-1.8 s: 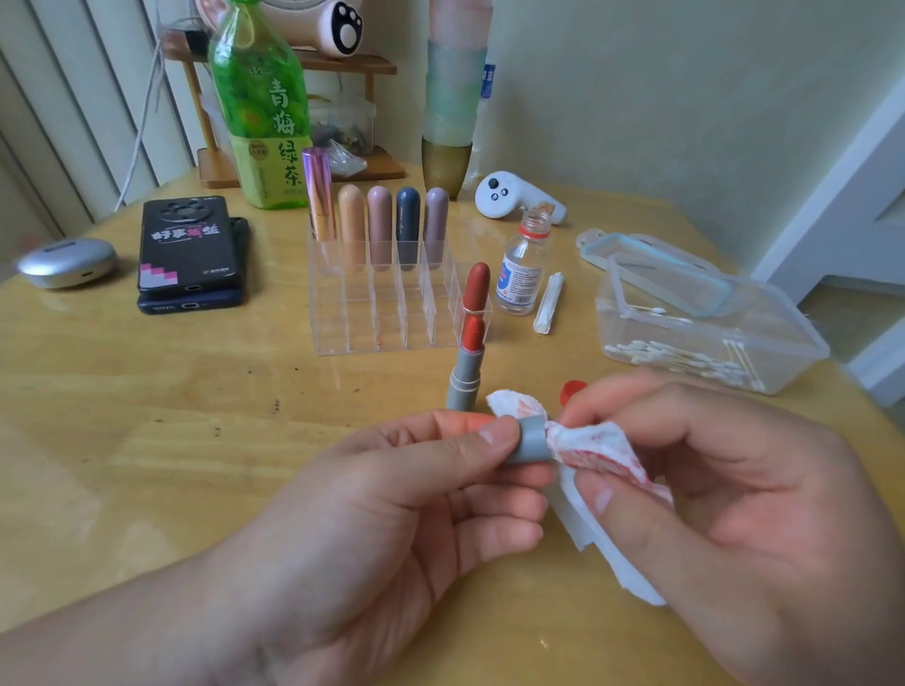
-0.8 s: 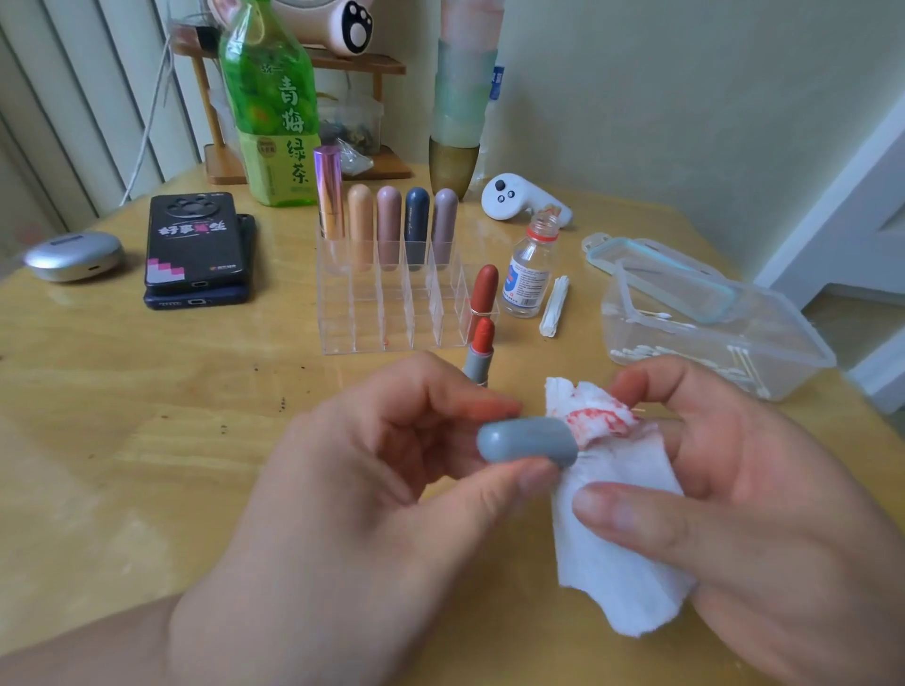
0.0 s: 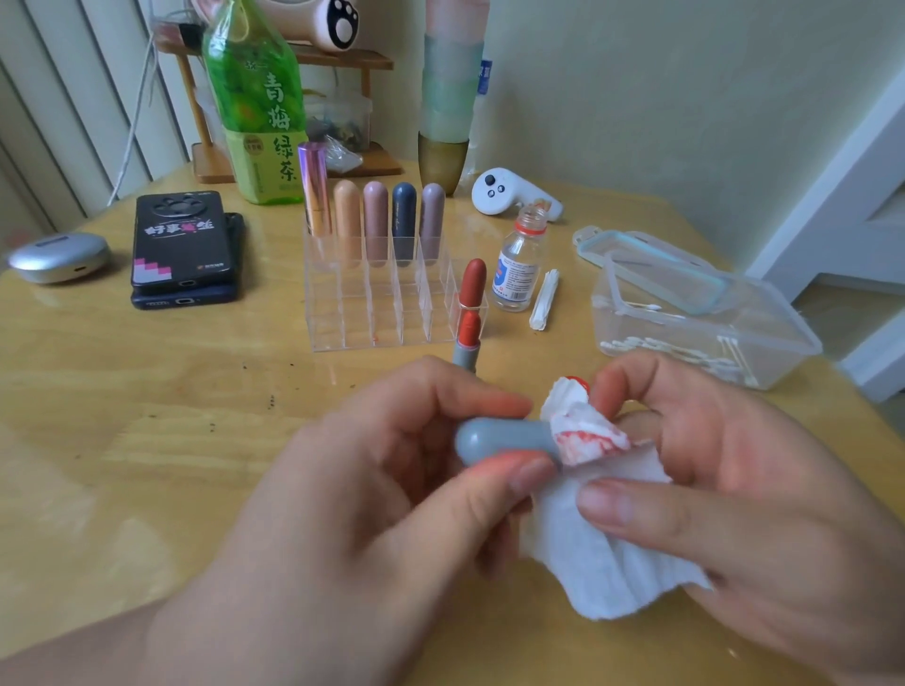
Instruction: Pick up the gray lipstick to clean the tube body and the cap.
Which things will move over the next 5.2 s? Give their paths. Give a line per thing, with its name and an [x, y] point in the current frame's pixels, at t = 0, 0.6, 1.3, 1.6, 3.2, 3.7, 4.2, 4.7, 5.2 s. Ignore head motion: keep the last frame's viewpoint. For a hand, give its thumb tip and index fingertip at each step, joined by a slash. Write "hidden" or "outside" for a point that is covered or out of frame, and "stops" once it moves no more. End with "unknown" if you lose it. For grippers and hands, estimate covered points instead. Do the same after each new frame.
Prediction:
gray lipstick cap: [506, 441] [521, 441] [516, 447] [512, 445] [507, 455] [506, 461] [495, 416] [427, 381] [391, 319]
stained white tissue: [601, 516] [590, 462] [582, 469] [585, 509] [589, 518] [608, 512] [627, 505] [539, 560] [485, 545]
left hand: [564, 465]/[555, 430] [520, 411]/[544, 512] [525, 403]/[532, 517] [540, 495]/[534, 436] [541, 506]/[528, 455] [551, 506]/[520, 473] [518, 454]/[526, 452] [491, 378]/[452, 399] [378, 310]/[383, 319]
right hand: [581, 514]/[590, 431] [563, 491]/[619, 438] [564, 465]/[614, 446] [584, 482]/[611, 428] [567, 477]/[575, 418] unknown

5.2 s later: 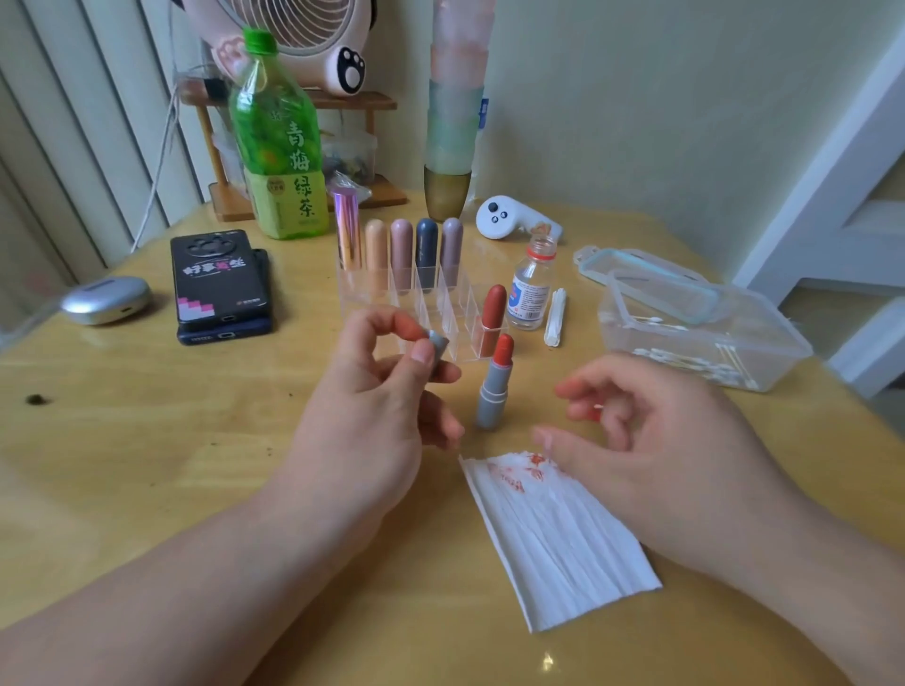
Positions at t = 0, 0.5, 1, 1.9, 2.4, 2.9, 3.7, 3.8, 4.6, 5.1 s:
gray lipstick cap: [436, 345] [431, 337] [445, 339] [472, 343] [478, 341] [477, 344] [458, 344] [462, 335] [458, 358] [495, 387]
gray lipstick tube: [495, 385] [497, 374] [495, 383] [507, 404] [510, 408] [516, 414] [508, 418] [517, 402] [538, 388] [544, 419]
left hand: [424, 338]/[429, 346] [497, 379]/[488, 355] [493, 357]/[502, 377] [525, 385]/[529, 393] [525, 389]/[536, 388] [535, 395]/[549, 393] [542, 405]/[520, 394] [535, 388]/[519, 377] [431, 341]/[447, 362] [477, 339]/[494, 368]
right hand: [532, 440]/[558, 409] [470, 428]/[490, 428] [487, 421]/[514, 422] [490, 458]/[487, 458] [494, 449]/[488, 449] [472, 467]/[527, 453] [460, 471]/[513, 463] [490, 460]/[512, 445] [551, 407]/[537, 439] [520, 439]/[523, 458]

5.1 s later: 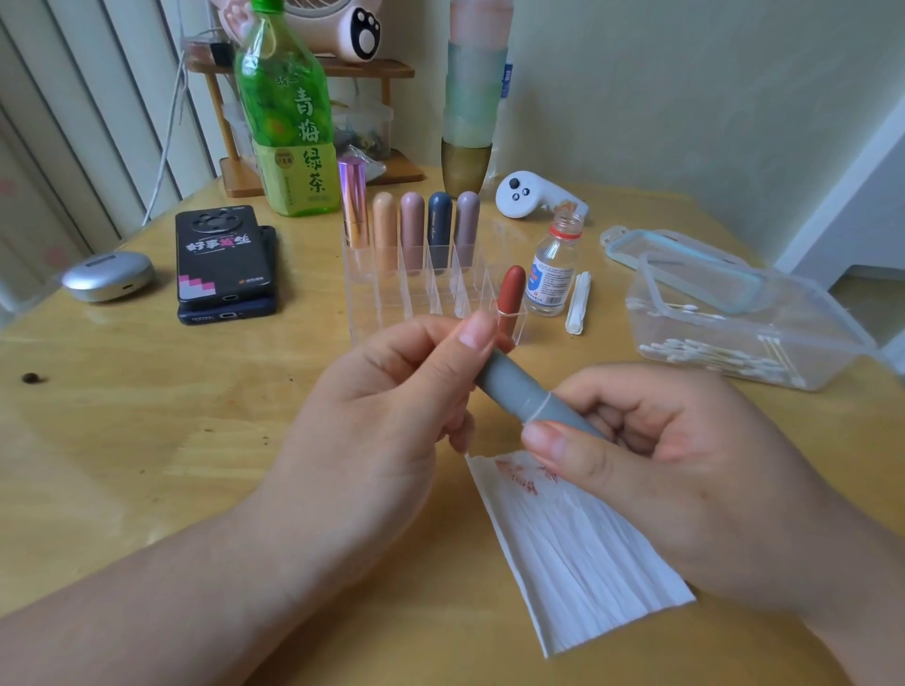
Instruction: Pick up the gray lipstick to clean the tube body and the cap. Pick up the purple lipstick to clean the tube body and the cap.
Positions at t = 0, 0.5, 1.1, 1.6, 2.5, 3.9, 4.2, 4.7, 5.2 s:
gray lipstick cap: [506, 383] [517, 391] [545, 283] [485, 245] [484, 282] stops
gray lipstick tube: [564, 421] [562, 453] [526, 350] [476, 291] [476, 320] stops
purple lipstick cap: [468, 211] [468, 211] [468, 211] [468, 211] [468, 211] [460, 207] [510, 65] [521, 349] [547, 357]
purple lipstick tube: [464, 249] [464, 249] [464, 249] [464, 249] [464, 249] [459, 245] [485, 130] [526, 414] [524, 404]
left hand: [488, 325]/[508, 359] [504, 369]/[510, 342] [485, 360]/[480, 358] [516, 424]/[479, 402] [472, 357]/[461, 373] [482, 369]/[471, 395] [483, 367]/[478, 382] [544, 417]/[538, 368] [544, 413]/[531, 403]
right hand: [535, 443]/[538, 463] [544, 433]/[539, 485] [536, 316]/[534, 239] [477, 271]/[478, 221] [499, 207]/[516, 166] [459, 194]/[452, 197] [519, 63]/[501, 48] [537, 388]/[518, 333] [540, 352]/[536, 365]

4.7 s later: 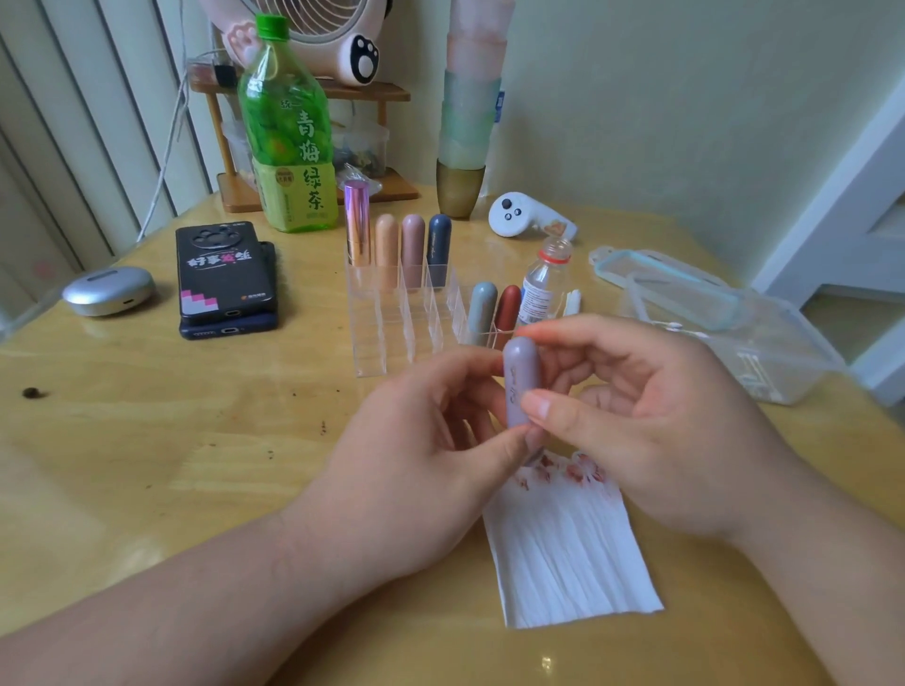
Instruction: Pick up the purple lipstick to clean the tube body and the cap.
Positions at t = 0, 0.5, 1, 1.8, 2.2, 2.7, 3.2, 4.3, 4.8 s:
purple lipstick cap: [522, 368] [546, 375] [584, 351] [528, 392] [530, 395] [544, 431] [539, 429] hidden hidden
purple lipstick tube: [526, 429] [524, 418] [500, 381] [480, 385] [482, 387] [480, 382] [467, 369] [502, 374] [535, 390]
left hand: [543, 431]/[537, 385] [543, 427]/[529, 417] [518, 399]/[494, 395] [491, 401]/[474, 394] [496, 404]/[477, 394] [504, 399]/[475, 397] [488, 386]/[464, 388] [558, 417]/[526, 420] [521, 384]/[517, 339]
right hand: [537, 404]/[518, 352] [540, 370]/[535, 382] [591, 355]/[592, 331] [521, 397]/[538, 364] [523, 401]/[524, 338] [534, 406]/[554, 319] [516, 433]/[519, 410] [479, 526]/[509, 387] [552, 468]/[542, 435]

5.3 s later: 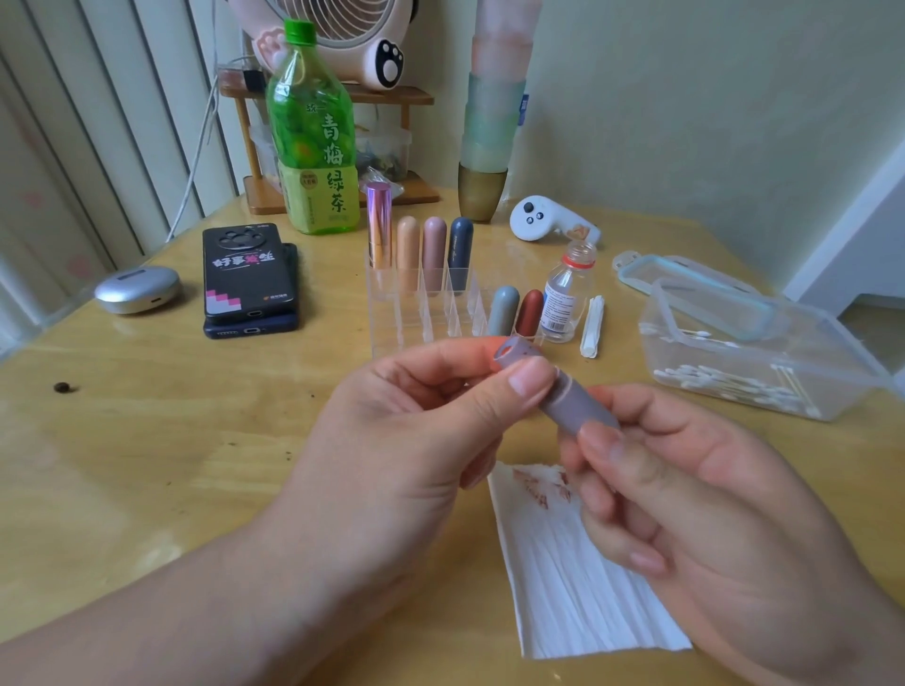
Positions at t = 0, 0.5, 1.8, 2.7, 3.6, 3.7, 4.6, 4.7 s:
stained white tissue: [580, 570] [580, 570] [580, 570] [573, 583] [602, 505] [629, 498] [632, 576] [634, 586]
purple lipstick tube: [559, 393] [558, 402] [579, 386] [564, 428] [584, 387] [582, 391] [635, 441] [650, 451]
left hand: [555, 386]/[547, 375] [539, 385]/[537, 411] [600, 437]/[586, 446] [596, 469]/[548, 452] [627, 437]/[586, 430] [610, 444]/[594, 453] [665, 541]/[617, 483] [660, 515]/[633, 522]
right hand: [589, 457]/[558, 436] [609, 414]/[548, 470] [627, 382]/[513, 373] [562, 512]/[572, 489] [622, 440]/[608, 442] [626, 448]/[627, 461] [661, 469]/[617, 452] [668, 482]/[638, 461]

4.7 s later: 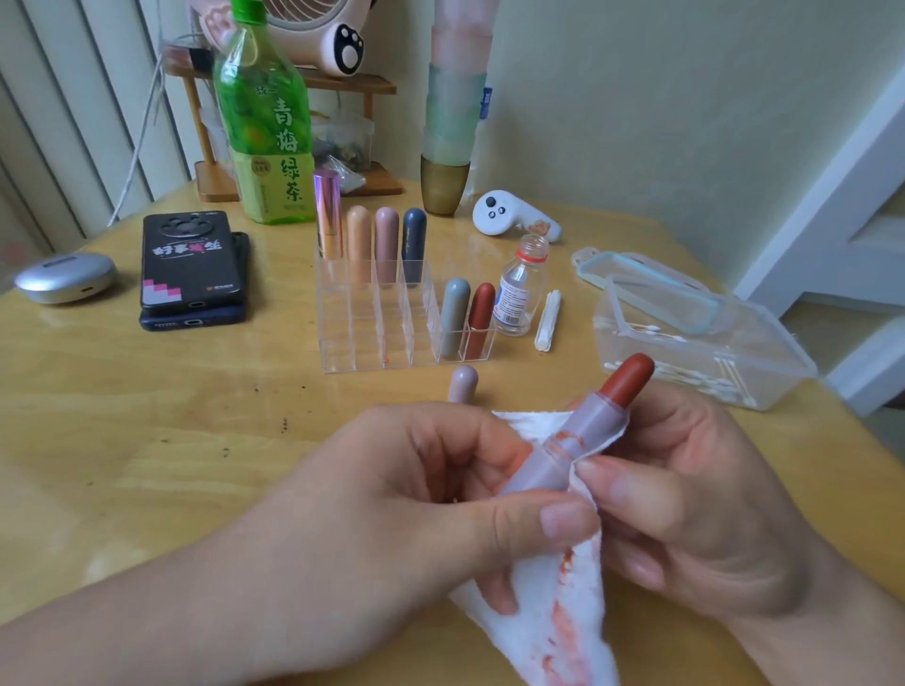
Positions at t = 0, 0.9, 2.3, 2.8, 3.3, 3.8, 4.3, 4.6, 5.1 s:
stained white tissue: [549, 573] [556, 563] [559, 570] [572, 579] [555, 556] [561, 535] [565, 533] [545, 533] [536, 534]
purple lipstick tube: [571, 440] [587, 424] [584, 455] [585, 444] [599, 446] [591, 434] [592, 446] [574, 434] [579, 422]
left hand: [574, 502]/[556, 509] [553, 474]/[550, 502] [580, 563]/[544, 482] [596, 577]/[546, 487] [577, 518]/[551, 475] [561, 482]/[552, 461] [554, 456]/[557, 479] [566, 485]/[551, 452] [538, 470]/[543, 465]
right hand: [583, 469]/[562, 450] [591, 467]/[567, 448] [599, 504]/[589, 458] [602, 485]/[587, 449] [603, 490]/[596, 453] [614, 505]/[598, 429] [596, 484]/[600, 456] [592, 494]/[597, 426] [600, 464]/[577, 426]

